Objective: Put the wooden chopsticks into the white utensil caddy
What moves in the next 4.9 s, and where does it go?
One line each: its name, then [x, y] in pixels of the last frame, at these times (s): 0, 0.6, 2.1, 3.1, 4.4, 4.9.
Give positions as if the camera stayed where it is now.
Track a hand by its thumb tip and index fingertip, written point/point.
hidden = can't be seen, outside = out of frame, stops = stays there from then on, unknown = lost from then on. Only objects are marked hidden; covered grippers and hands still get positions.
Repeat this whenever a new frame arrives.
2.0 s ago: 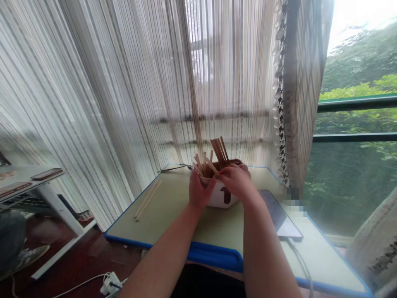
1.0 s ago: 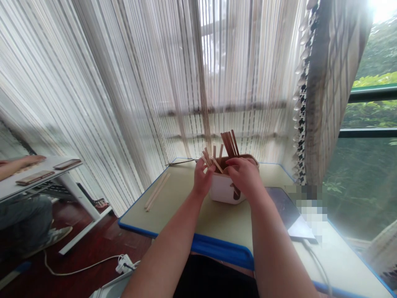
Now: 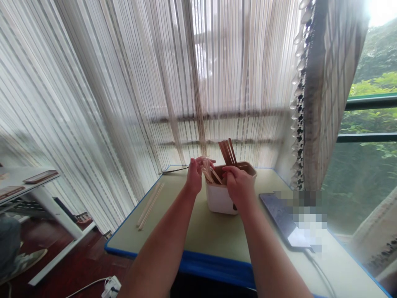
light wooden chopstick in wrapper: [149, 204] [149, 204] [149, 204] [149, 206] [181, 207] [189, 192]
left hand: [191, 157]/[211, 164] [209, 174]/[206, 160] [184, 156]/[191, 152] [150, 210]/[147, 212] [169, 217]/[170, 214] [187, 210]/[190, 203]
right hand: [230, 172]/[222, 170] [217, 177]/[213, 175] [220, 179]/[220, 178] [178, 216]/[177, 206] [186, 205]/[183, 200] [187, 202]/[184, 199]

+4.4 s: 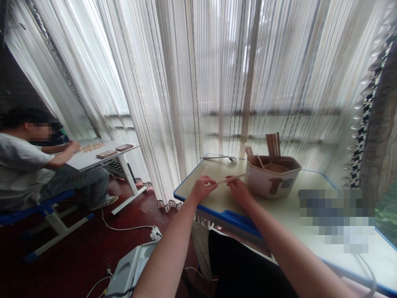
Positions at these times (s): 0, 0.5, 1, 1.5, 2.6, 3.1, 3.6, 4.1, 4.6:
light wooden chopstick in wrapper: [226, 180] [238, 168] [290, 141] [280, 153] [265, 159] stops
left hand: [217, 185]/[217, 184] [233, 181]/[235, 178] [259, 159]/[256, 159] [262, 154]/[260, 157] [263, 156]/[260, 157] [263, 157]/[261, 159] [265, 161]/[263, 162] [231, 169]/[225, 164] [200, 183]/[201, 184]
right hand: [229, 180]/[226, 178] [237, 173]/[234, 172] [286, 146]/[280, 146] [278, 155]/[275, 159] [267, 165]/[265, 168] [265, 165]/[266, 168] [265, 163]/[265, 166] [269, 159]/[265, 158] [229, 189]/[227, 184]

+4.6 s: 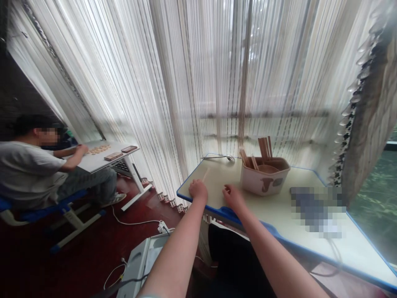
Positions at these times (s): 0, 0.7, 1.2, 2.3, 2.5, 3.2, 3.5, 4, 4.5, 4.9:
light wooden chopstick in wrapper: [203, 179] [217, 179] [225, 185] [285, 141] [276, 148] [263, 163] [261, 163] [261, 162] [255, 161] [253, 161]
left hand: [199, 183]/[201, 183] [209, 186]/[209, 185] [214, 192]/[213, 189] [257, 157]/[252, 154] [258, 158]/[252, 159] [259, 162]/[258, 163] [260, 162]/[258, 162] [261, 163]/[260, 165] [256, 163]/[252, 161] [242, 156]/[234, 153]
right hand: [225, 188]/[223, 184] [226, 187]/[223, 186] [228, 185]/[226, 186] [286, 141]/[283, 141] [278, 146]/[274, 146] [269, 167]/[265, 167] [265, 168]/[261, 168] [264, 166]/[262, 164] [260, 164]/[258, 163] [259, 162]/[256, 159]

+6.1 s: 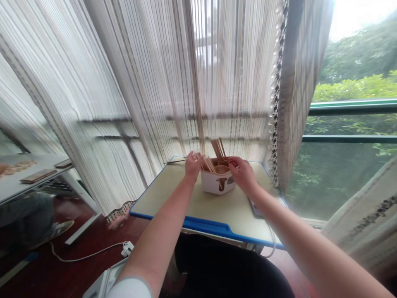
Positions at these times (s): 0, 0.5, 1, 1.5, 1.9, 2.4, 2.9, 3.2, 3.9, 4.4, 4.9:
left hand: [203, 155]/[196, 152] [199, 160]/[194, 155] [159, 172]/[160, 168] [165, 165]/[167, 162] [166, 169]/[168, 164] [175, 163]/[177, 156] [176, 163]/[180, 162] [176, 163]/[180, 163] [181, 167]/[180, 169] [181, 166]/[180, 169] [180, 163]/[179, 166]
right hand: [231, 164]/[228, 160] [244, 168]/[240, 164] [180, 177]/[178, 174] [183, 166]/[183, 165] [182, 163]/[182, 162] [185, 162]/[186, 162] [184, 162]/[186, 161] [184, 162]/[186, 161] [187, 164]/[190, 161] [187, 165]/[191, 161] unknown

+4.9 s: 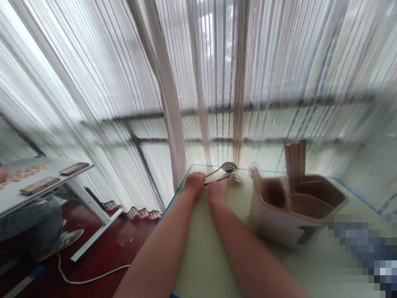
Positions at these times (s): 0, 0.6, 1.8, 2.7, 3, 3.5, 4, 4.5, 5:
perforated metal ladle: [217, 171] [211, 161] [224, 173] [195, 160] [249, 151] outside outside [381, 172] [363, 187]
left hand: [205, 177]/[203, 180] [198, 170]/[198, 173] [209, 179]/[208, 179] [185, 184]/[185, 177] [220, 194]/[220, 178] outside [382, 185]/[374, 181] [353, 190]/[350, 191] [340, 193]/[338, 193]

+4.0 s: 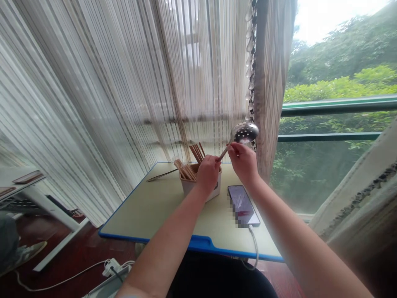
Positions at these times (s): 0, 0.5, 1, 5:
perforated metal ladle: [228, 147] [223, 158] [222, 166] [226, 167]
left hand: [219, 163]/[219, 162] [217, 167]/[220, 168] [215, 169]/[218, 170] [153, 178]/[154, 180]
right hand: [229, 147]/[224, 148] [224, 157]/[221, 160] [223, 166]/[219, 167] unknown

